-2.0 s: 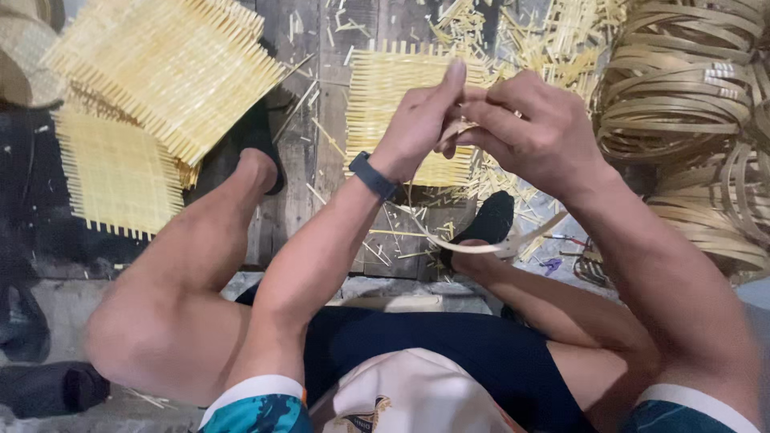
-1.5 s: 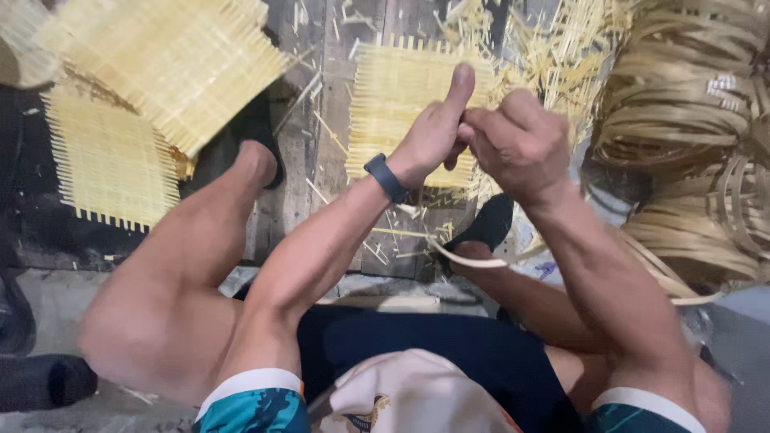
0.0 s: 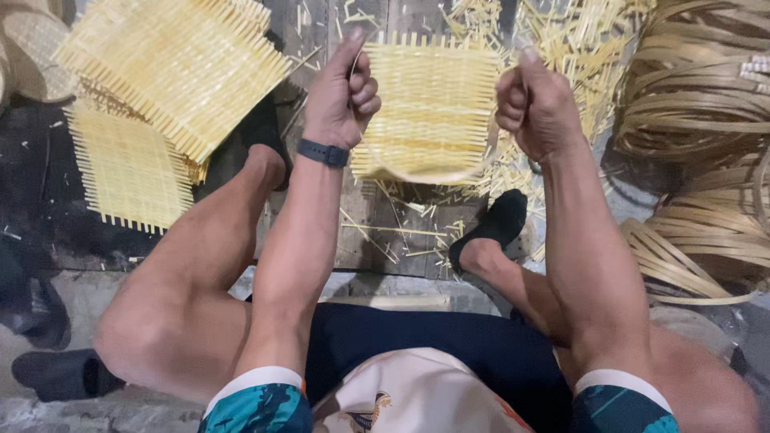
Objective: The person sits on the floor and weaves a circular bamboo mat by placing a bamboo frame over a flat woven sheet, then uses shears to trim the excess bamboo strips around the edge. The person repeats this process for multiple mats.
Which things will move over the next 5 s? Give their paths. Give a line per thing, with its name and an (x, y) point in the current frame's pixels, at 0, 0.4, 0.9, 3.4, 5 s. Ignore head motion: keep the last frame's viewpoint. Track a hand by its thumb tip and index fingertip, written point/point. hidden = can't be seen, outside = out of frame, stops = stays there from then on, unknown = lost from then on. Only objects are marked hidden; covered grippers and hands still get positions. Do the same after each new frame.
round bamboo hoop: (430, 108) (437, 99) (432, 116) (448, 120) (446, 114)
woven bamboo sheet: (426, 111) (426, 111) (426, 111) (450, 111) (450, 107)
left hand: (351, 35)/(353, 64) (378, 89)/(376, 82) (376, 108)/(373, 107) unknown
right hand: (526, 58)/(516, 91) (500, 101)/(503, 104) (488, 112)/(493, 108) (409, 171)/(421, 125) (438, 121)/(446, 98)

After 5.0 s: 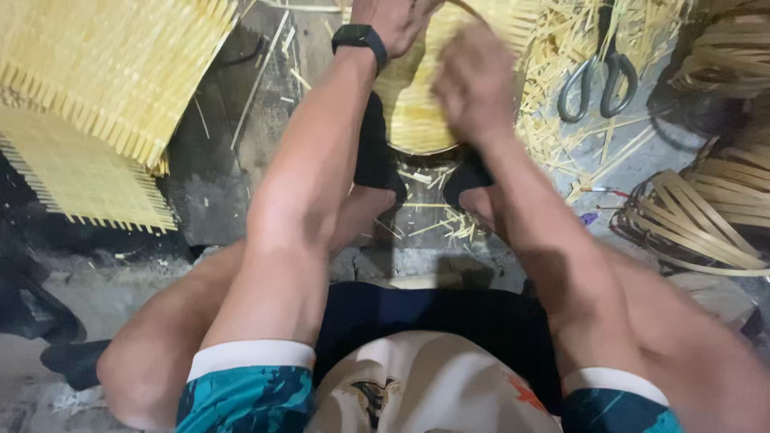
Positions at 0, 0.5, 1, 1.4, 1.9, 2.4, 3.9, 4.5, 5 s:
round bamboo hoop: (443, 75) (426, 91) (429, 84) (431, 87) (450, 12) (439, 51) (469, 84) (454, 70) (449, 70)
woven bamboo sheet: (445, 72) (426, 91) (427, 85) (428, 90) (451, 14) (439, 57) (470, 90) (456, 74) (450, 73)
wooden disc mold with block handle: hidden hidden hidden hidden hidden (438, 52) (466, 88) (455, 72) (450, 73)
large metal shears: (603, 51) (603, 51) (603, 51) (603, 51) (603, 51) (603, 51) (603, 51) (597, 59) (525, 83)
left hand: (435, 1)/(420, 3) (432, 2)/(417, 19) (371, 51)/(360, 47) (372, 48)/(374, 49) (429, 24)/outside (426, 127)/(428, 120) (446, 104)/(420, 63) (464, 101)/(444, 35) (460, 105)/(452, 40)
right hand: (431, 91)/(440, 59) (481, 9)/(476, 30) (384, 18)/(413, 16) (392, 19)/(422, 16) outside/(766, 5) (509, 112)/(547, 46) (505, 75)/(545, 35) (555, 123)/(567, 108) (504, 126)/(511, 129)

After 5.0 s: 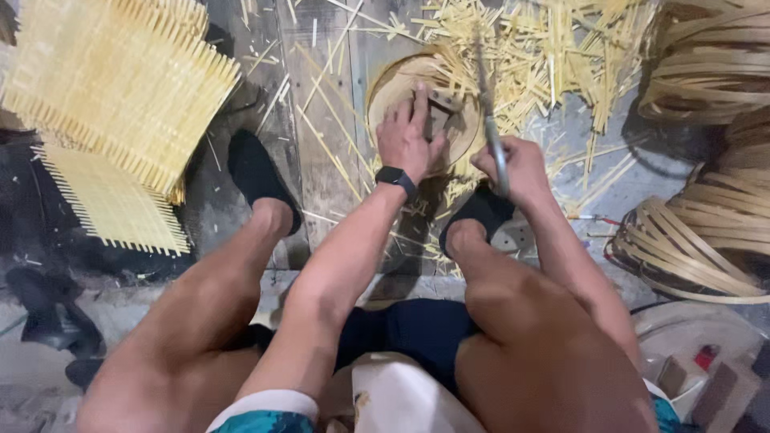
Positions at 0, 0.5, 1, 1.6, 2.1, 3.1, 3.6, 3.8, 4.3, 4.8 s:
round bamboo hoop: (423, 112) (416, 121) (413, 116) (420, 127) (420, 116) (427, 122) (430, 120) (429, 124) (433, 123) (435, 131)
woven bamboo sheet: (425, 114) (416, 123) (413, 117) (418, 129) (421, 118) (425, 124) (427, 122) (427, 125) (432, 125) (432, 131)
wooden disc mold with block handle: (425, 114) (417, 122) (413, 118) (422, 127) (421, 118) (429, 123) (431, 122) (430, 125) (434, 124) (436, 132)
large metal shears: (490, 120) (474, 126) (557, 138) (480, 129) (537, 167) (505, 118) (509, 122) (506, 130) (512, 132) (512, 120)
left hand: (439, 141)/(423, 87) (422, 142)/(442, 98) (451, 147)/(426, 102) (434, 161)/(417, 96) (454, 143)/(404, 94) (444, 162)/(422, 93) (445, 161)/(426, 92) (451, 161)/(424, 96) (456, 159)/(422, 96) (440, 172)/(437, 102)
right hand: (478, 159)/(485, 160) (470, 154)/(479, 163) (520, 167)/(537, 172) (475, 150)/(498, 168) (522, 183)/(547, 166) (512, 138)/(536, 129) (510, 145)/(532, 131) (504, 152)/(531, 133) (516, 149)/(537, 146) (516, 138)/(542, 135)

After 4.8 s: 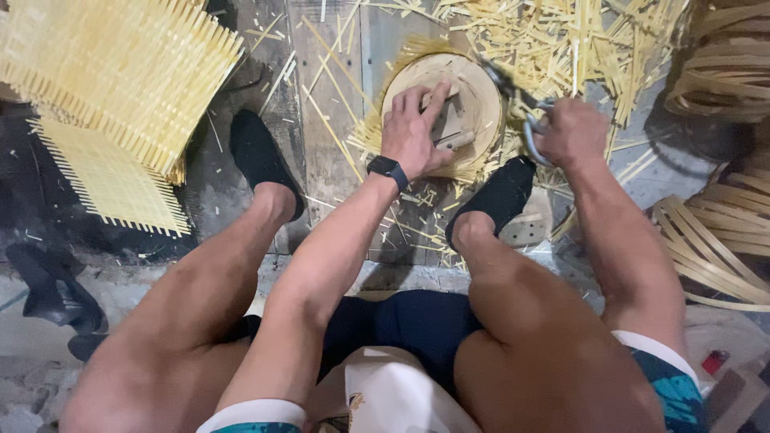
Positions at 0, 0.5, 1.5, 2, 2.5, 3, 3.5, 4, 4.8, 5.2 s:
round bamboo hoop: (442, 112) (442, 115) (441, 121) (449, 128) (455, 125) (459, 123) (440, 104) stops
woven bamboo sheet: (438, 112) (438, 115) (438, 121) (446, 130) (452, 127) (459, 124) (440, 104) stops
wooden disc mold with block handle: (443, 113) (443, 118) (442, 122) (450, 133) (454, 131) (461, 128) (441, 107) stops
large metal shears: (525, 102) (527, 105) (568, 96) (581, 86) (581, 86) (577, 90) (575, 95) (550, 114) (522, 92) (518, 91)
left hand: (445, 156)/(445, 80) (461, 160)/(441, 88) (449, 141)/(433, 84) (420, 99)/(414, 88) (431, 89)/(426, 68) (464, 170)/(459, 102) (472, 142)/(456, 84) (483, 131)/(465, 74) (460, 153)/(484, 97) (453, 163)/(484, 109)
right hand: (527, 121)/(556, 119) (535, 124)/(557, 115) (557, 116)/(579, 117) (488, 105)/(503, 72) (487, 88)/(493, 75) (553, 137)/(595, 114) (566, 148)/(592, 129) (542, 136)/(575, 126) (545, 117)/(556, 109) (538, 109)/(554, 102)

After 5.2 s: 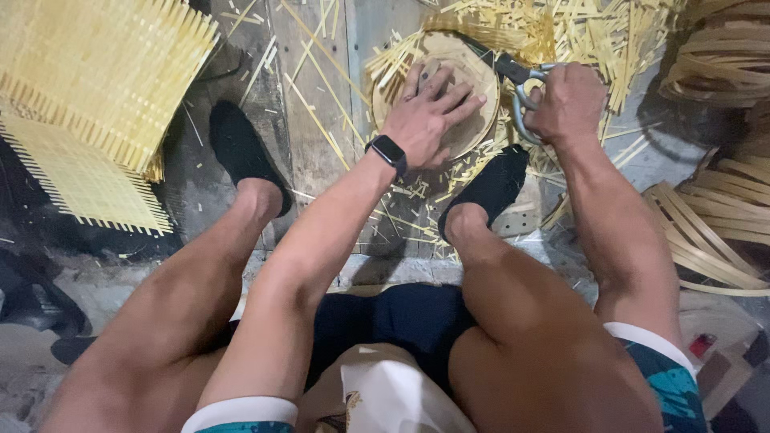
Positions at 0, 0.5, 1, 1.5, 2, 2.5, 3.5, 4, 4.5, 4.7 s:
round bamboo hoop: (434, 94) (434, 91) (437, 94) (435, 99) (429, 96) (432, 100) (430, 108) (432, 112) (433, 110) (431, 116)
woven bamboo sheet: (434, 94) (434, 91) (437, 94) (435, 99) (429, 96) (432, 100) (430, 108) (432, 112) (433, 110) (431, 116)
wooden disc mold with block handle: (436, 95) (435, 93) (439, 97) (436, 101) (431, 98) (433, 102) (432, 112) (433, 114) (431, 118) (430, 126)
large metal shears: (516, 73) (521, 98) (518, 82) (516, 81) (516, 79) (521, 78) (520, 80) (588, 57) (585, 47) (585, 47)
left hand: (447, 152)/(481, 94) (470, 118)/(419, 56) (464, 132)/(433, 61) (450, 139)/(447, 60) (456, 141)/(464, 71) (442, 151)/(475, 92) (420, 155)/(476, 127) (420, 159)/(472, 129) (441, 59)/(435, 40) (441, 69)/(440, 50)
right hand: (536, 93)/(553, 85) (522, 120)/(554, 106) (533, 115)/(559, 104) (534, 110)/(555, 103) (535, 98)/(548, 91) (531, 99)/(558, 87) (549, 96)/(564, 90) (591, 89)/(614, 79) (494, 107)/(503, 101) (484, 110)/(491, 105)

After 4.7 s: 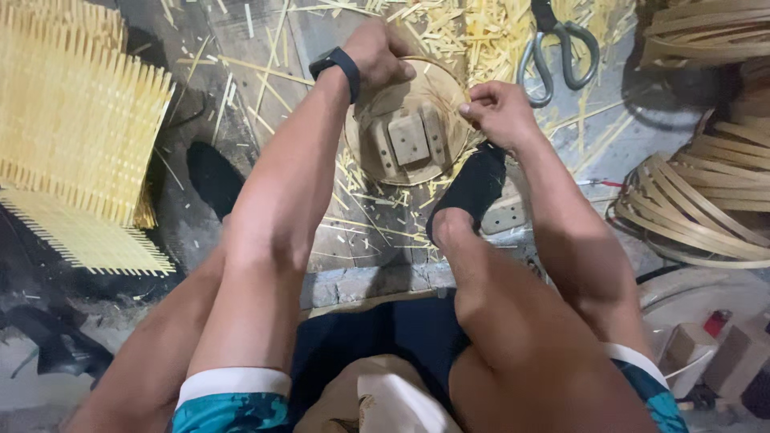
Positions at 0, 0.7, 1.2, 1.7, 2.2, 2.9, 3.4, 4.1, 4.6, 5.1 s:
round bamboo hoop: (408, 120) (407, 120) (418, 123) (418, 66) (417, 69) (414, 82) (427, 81) (388, 96) hidden hidden
woven bamboo sheet: (408, 120) (407, 120) (418, 123) (418, 66) (417, 69) (421, 74) (425, 81) (388, 96) hidden hidden
wooden disc mold with block handle: (408, 130) (407, 128) (418, 128) (417, 66) (416, 70) (424, 93) (443, 93) (473, 122) (488, 138) (444, 134)
left hand: (409, 73)/(407, 54) (411, 69)/(407, 51) (362, 126)/(363, 133) (382, 139)/(393, 138) (405, 132)/(409, 139) (377, 131)/(365, 109) (400, 132)/(392, 89) (328, 96)/(327, 89) outside (409, 129)/(419, 133)
right hand: (462, 107)/(469, 101) (462, 106)/(472, 107) (469, 128)/(476, 131) (456, 130)/(454, 134) (445, 124)/(449, 133) (442, 114)/(466, 88) (470, 104)/(440, 94) (510, 128)/(475, 114) (518, 146)/(487, 135) (488, 148)/(455, 121)

